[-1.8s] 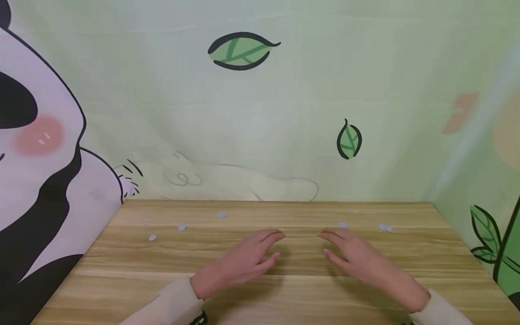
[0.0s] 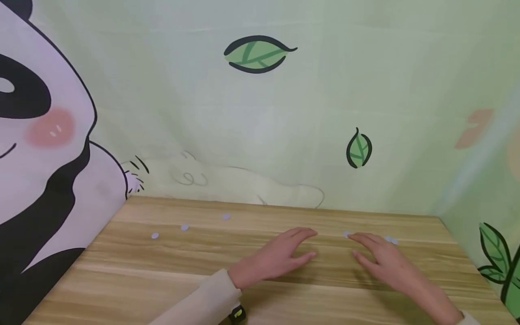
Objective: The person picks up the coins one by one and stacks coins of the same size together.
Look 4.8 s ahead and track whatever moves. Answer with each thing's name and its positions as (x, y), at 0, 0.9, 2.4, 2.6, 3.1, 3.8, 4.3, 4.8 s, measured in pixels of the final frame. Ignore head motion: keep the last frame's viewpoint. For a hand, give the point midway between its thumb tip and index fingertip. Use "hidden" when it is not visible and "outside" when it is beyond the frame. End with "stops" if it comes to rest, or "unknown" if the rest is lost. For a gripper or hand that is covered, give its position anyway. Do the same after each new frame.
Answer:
left hand: (310, 236) (328, 231) (334, 227) stops

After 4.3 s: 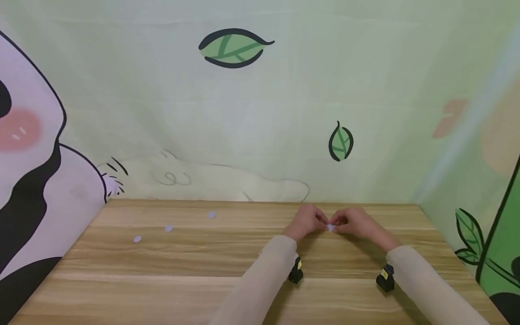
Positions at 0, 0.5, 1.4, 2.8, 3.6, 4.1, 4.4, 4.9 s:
small silver coin: (331, 227) (328, 229) (328, 229) (326, 230) (324, 231) stops

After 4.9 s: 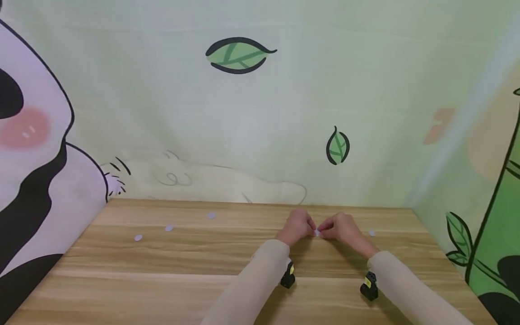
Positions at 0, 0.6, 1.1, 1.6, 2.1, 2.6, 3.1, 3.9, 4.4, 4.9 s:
small silver coin: (318, 233) (317, 233) (311, 231) (308, 231) (307, 230) (308, 230) (307, 231) (294, 233) (291, 234) (286, 237)
left hand: (309, 227) (308, 227) (302, 226) (299, 225) (299, 223) (298, 224) (300, 225) (286, 229) (282, 229) (279, 231)
right hand: (311, 227) (310, 227) (305, 225) (301, 225) (301, 224) (300, 224) (302, 225) (289, 228) (286, 228) (282, 230)

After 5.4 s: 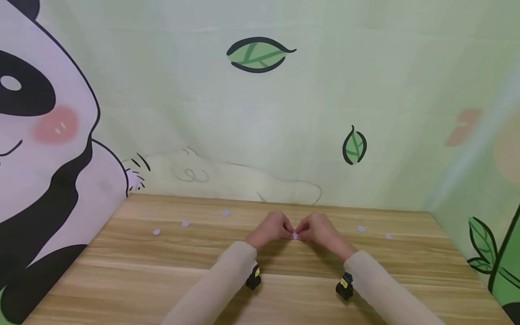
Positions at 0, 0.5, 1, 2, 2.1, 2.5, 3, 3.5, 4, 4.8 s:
small silver coin: (295, 236) (291, 234) (285, 234) (281, 234) stops
left hand: (288, 230) (284, 229) (279, 229) (275, 229) (275, 229) (274, 228) (273, 226) (266, 222) (257, 217) (243, 204)
right hand: (292, 229) (289, 229) (283, 228) (278, 228) stops

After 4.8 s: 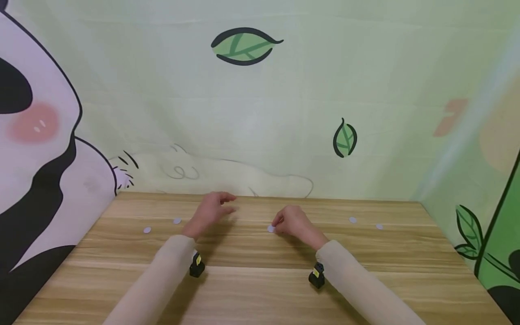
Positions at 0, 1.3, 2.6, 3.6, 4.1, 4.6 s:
left hand: (234, 200) (219, 205) (222, 206) (223, 207) stops

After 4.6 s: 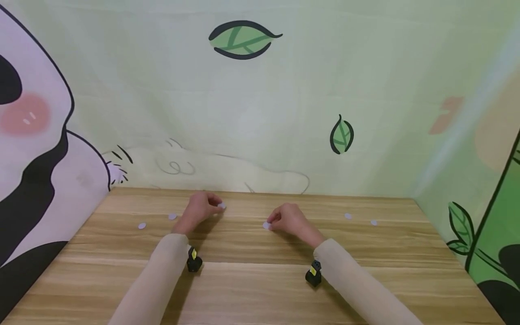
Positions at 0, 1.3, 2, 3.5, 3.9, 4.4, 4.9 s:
small silver coin: (223, 205) (245, 211) (258, 221) (265, 226) stops
left hand: (223, 203) (243, 209) (255, 218) (261, 221) stops
right hand: (265, 220) (265, 221) (265, 221) (267, 221) (267, 221) (265, 220) (295, 204)

